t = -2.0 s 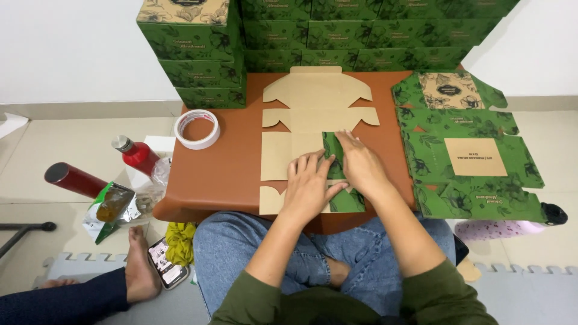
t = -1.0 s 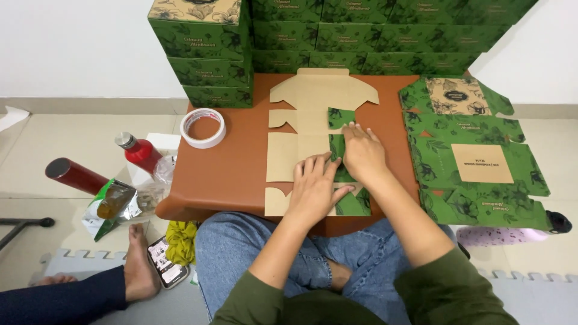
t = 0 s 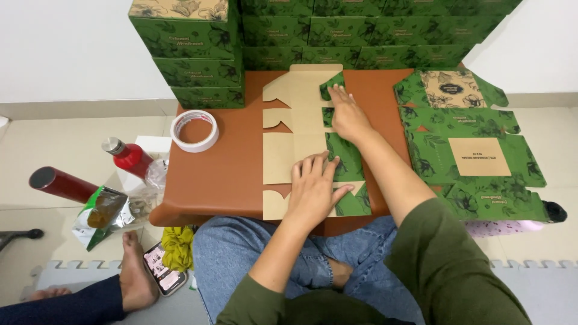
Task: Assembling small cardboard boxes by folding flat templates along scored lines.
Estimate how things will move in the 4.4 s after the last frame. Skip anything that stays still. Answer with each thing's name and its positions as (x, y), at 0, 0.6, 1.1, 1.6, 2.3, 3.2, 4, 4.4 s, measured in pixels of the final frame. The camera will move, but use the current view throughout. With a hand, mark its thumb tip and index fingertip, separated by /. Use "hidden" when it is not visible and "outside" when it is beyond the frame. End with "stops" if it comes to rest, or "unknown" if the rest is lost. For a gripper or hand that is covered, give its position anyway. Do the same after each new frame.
green floral cardboard box template: (315, 144) (313, 142) (313, 142) (318, 142) (323, 140) (326, 138) stops
left hand: (351, 186)/(336, 159) (354, 187)/(337, 159) (357, 189)/(341, 159) (307, 235)/(290, 193) (347, 192)/(326, 158) (321, 192)/(298, 166) (319, 176)/(316, 150) (313, 170)/(307, 154)
right hand: (340, 112)/(332, 83) (315, 97)/(326, 82) (328, 116)/(338, 99) (353, 191)/(356, 165) (355, 187)/(361, 160) (349, 188)/(354, 160) (351, 189)/(332, 174) (352, 191)/(332, 176)

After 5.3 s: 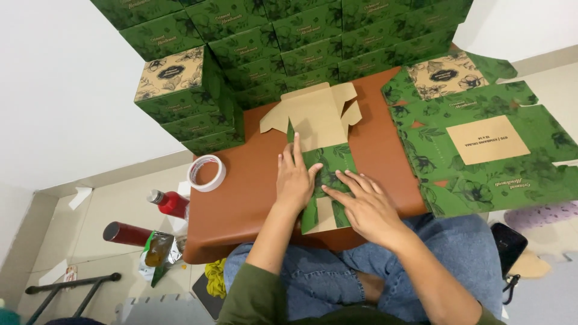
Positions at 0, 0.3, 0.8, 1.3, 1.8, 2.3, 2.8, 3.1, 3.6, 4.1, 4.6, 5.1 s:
green floral cardboard box template: (320, 158) (319, 158) (320, 159) (321, 158) (321, 159) (316, 171) (320, 176) (319, 187) (313, 185) (313, 188) (321, 193) (320, 173)
left hand: (321, 163)/(294, 134) (325, 163)/(299, 135) (311, 153)/(295, 142) (304, 142)/(297, 131) (299, 122)/(293, 112) (286, 140)/(274, 127) (269, 184)/(249, 176) (256, 212)/(242, 201) (330, 212)/(328, 210) (332, 212)/(331, 213) (343, 225)/(355, 227) (287, 217)/(282, 190)
right hand: (350, 204)/(329, 192) (349, 203)/(328, 192) (348, 204)/(328, 193) (348, 204)/(324, 193) (348, 204)/(325, 192) (372, 199)/(356, 182) (402, 235)/(408, 215) (417, 222)/(411, 210) (397, 206)/(391, 204) (383, 205)/(375, 207) (410, 180)/(388, 168) (397, 236)/(391, 226)

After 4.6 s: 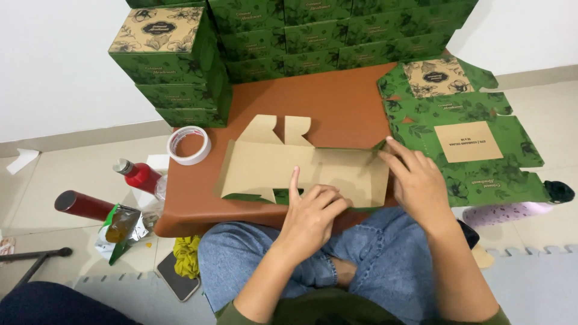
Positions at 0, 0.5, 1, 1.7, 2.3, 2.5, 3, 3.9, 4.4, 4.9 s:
green floral cardboard box template: (316, 172) (319, 151) (306, 157) (310, 158) (310, 157) (311, 156) (306, 155) (309, 154) (320, 156) (318, 156)
left hand: (337, 203)/(348, 205) (284, 191)/(282, 163) (297, 238)/(290, 231) (293, 223)/(289, 222) (296, 208)/(295, 208) (298, 204)/(290, 199) (298, 200)/(296, 200) (293, 202)/(283, 184) (307, 217)/(312, 195) (267, 180)/(273, 179)
right hand: (400, 167)/(382, 154) (385, 218)/(380, 208) (332, 200)/(330, 195) (324, 192)/(326, 189) (329, 204)/(312, 190) (356, 187)/(337, 172) (333, 187)/(326, 191) (320, 184)/(316, 188) (332, 221)/(335, 192) (350, 207)/(348, 201)

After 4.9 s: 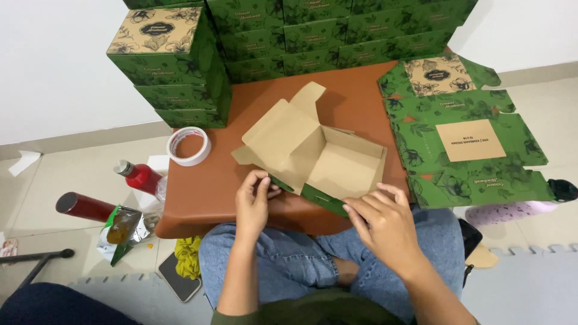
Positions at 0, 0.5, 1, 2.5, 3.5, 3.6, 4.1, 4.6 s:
green floral cardboard box template: (318, 155) (315, 158) (319, 151) (326, 165) (323, 163) stops
left hand: (267, 179)/(273, 179) (305, 187)/(312, 185) (297, 182)/(308, 181) (282, 170)/(274, 135) (281, 177)/(279, 149) (285, 173)/(281, 148) (274, 168)/(276, 148) (268, 155)/(273, 124)
right hand: (350, 207)/(348, 201) (340, 203)/(339, 203) (319, 221)/(322, 197) (370, 155)/(362, 125) (359, 169)/(355, 141) (359, 168)/(354, 140) (360, 171)/(353, 140) (363, 166)/(356, 138)

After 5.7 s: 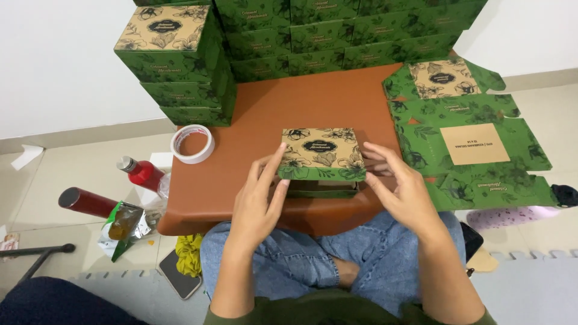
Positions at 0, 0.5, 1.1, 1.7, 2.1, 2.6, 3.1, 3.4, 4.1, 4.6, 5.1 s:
green floral cardboard box template: (322, 161) (323, 159) (316, 161) (305, 152) (264, 114) (58, 20) (69, 19) (147, 40) stops
left hand: (283, 183)/(284, 145) (294, 186)/(290, 169) (297, 194)/(294, 185) (191, 116)/(154, 98) (186, 112)/(158, 91) (222, 120)/(212, 97) (221, 119)/(213, 97) (229, 123)/(221, 101) (377, 206)/(376, 174) (431, 201)/(428, 157) (436, 200)/(430, 156)
right hand: (367, 176)/(362, 145) (357, 183)/(357, 169) (355, 193)/(357, 180) (346, 188)/(348, 170) (329, 152)/(333, 127) (206, 7)/outside (196, 9)/outside (258, 125)/(255, 91) (411, 214)/(416, 182) (447, 206)/(446, 182) (471, 196)/(471, 183)

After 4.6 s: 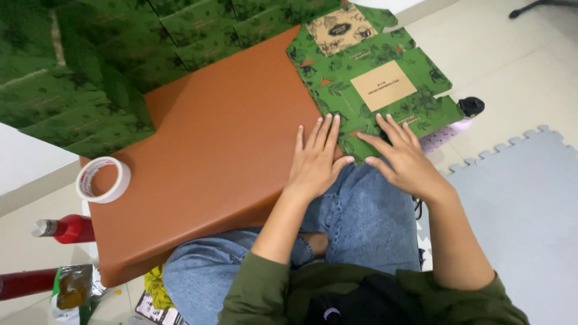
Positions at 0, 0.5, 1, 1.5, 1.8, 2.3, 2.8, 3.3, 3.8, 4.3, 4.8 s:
green floral cardboard box template: (374, 78) (378, 78) (374, 50) (257, 122) (245, 144) (242, 144) (240, 147) (242, 144) (240, 145) (252, 175) (246, 155)
left hand: (353, 159)/(337, 118) (357, 157)/(338, 117) (355, 157)/(320, 106) (230, 228)/(230, 210) (209, 249)/(207, 237) (203, 210)/(176, 189) (196, 212)/(197, 194) (198, 213)/(200, 192) (200, 208)/(197, 191) (191, 256)/(199, 229) (192, 189)/(170, 181)
right hand: (367, 160)/(360, 137) (384, 143)/(382, 130) (430, 72)/(432, 68) (330, 155)/(344, 133) (309, 213)/(310, 171) (284, 168)/(274, 148) (213, 227)/(209, 194) (266, 191)/(272, 159) (252, 209)/(247, 177) (328, 204)/(295, 190) (277, 155)/(282, 117)

